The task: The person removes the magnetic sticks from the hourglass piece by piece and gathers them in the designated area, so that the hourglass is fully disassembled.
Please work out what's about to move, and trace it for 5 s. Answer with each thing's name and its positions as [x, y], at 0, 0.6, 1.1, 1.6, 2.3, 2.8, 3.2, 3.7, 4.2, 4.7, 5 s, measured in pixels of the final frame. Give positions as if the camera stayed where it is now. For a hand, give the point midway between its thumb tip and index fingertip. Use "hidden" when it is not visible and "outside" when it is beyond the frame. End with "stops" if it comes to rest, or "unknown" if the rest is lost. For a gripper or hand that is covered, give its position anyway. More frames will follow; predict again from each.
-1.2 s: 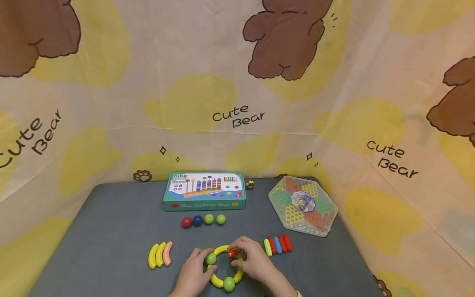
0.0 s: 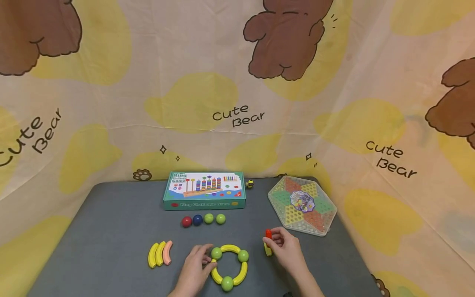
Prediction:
short red magnetic stick: [269, 235] [294, 238] stops
curved yellow magnetic stick: [215, 271] [214, 270] [214, 270] [214, 270] [217, 270] [216, 270] [212, 268] [205, 263] [178, 251] [173, 252] [174, 253]
left hand: [213, 258] [214, 259] [214, 259] [218, 269] [220, 278] [218, 279] [215, 275] [207, 266] [179, 252] [174, 254] [186, 253]
right hand: [263, 236] [291, 240] [292, 237] [272, 236] [236, 260] stops

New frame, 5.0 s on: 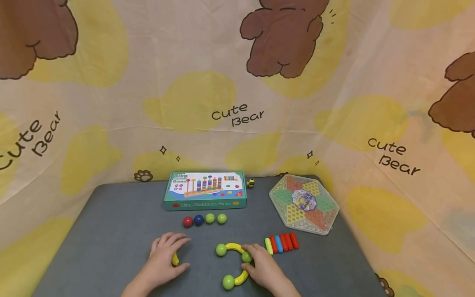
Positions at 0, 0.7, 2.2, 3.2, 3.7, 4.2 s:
green magnetic ball: [228, 282] [226, 283] [226, 230] [233, 218] stops
left hand: [187, 254] [228, 285] [227, 232] [234, 218] [237, 221] [239, 275]

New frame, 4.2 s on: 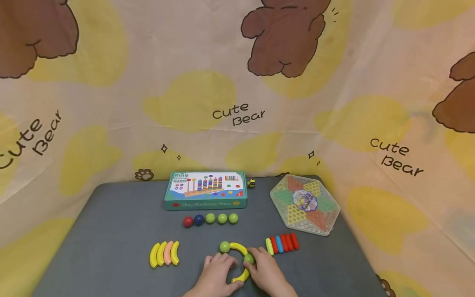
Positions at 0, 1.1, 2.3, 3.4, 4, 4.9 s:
curved yellow magnetic stick: [243, 276] [221, 272] [189, 249] hidden [181, 253] [181, 253]
curved yellow magnetic stick: [239, 247] [239, 250] [241, 253] [239, 264] [225, 269] [226, 263]
green magnetic ball: [225, 247] [227, 244] [230, 246] [238, 244] [237, 257] [245, 228]
green magnetic ball: [249, 259] [244, 268] [244, 273] [229, 274] hidden hidden
left hand: [239, 275] [222, 263] [191, 253] [207, 254] [224, 274] [224, 267]
right hand: [241, 260] [241, 258] [239, 256] [232, 247] [232, 260] [242, 230]

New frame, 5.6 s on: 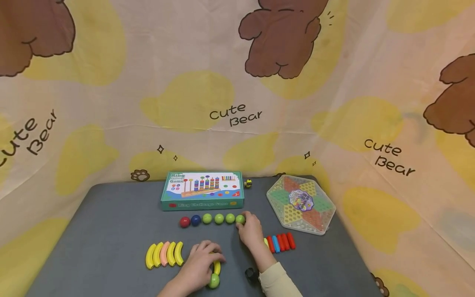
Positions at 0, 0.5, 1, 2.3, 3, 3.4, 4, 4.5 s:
curved yellow magnetic stick: [217, 266] [216, 264] [217, 263] [214, 268] [196, 257] [185, 253] [185, 260] hidden
green magnetic ball: [213, 280] [225, 277] [230, 259] [238, 253] [238, 253] [238, 253] [246, 235] [251, 219]
left hand: [213, 264] [215, 268] [216, 267] [217, 275] [202, 259] [191, 255] [199, 256] [205, 258]
right hand: [236, 220] [238, 223] [224, 260] [232, 256] [232, 257] [232, 257] [242, 237] [247, 219]

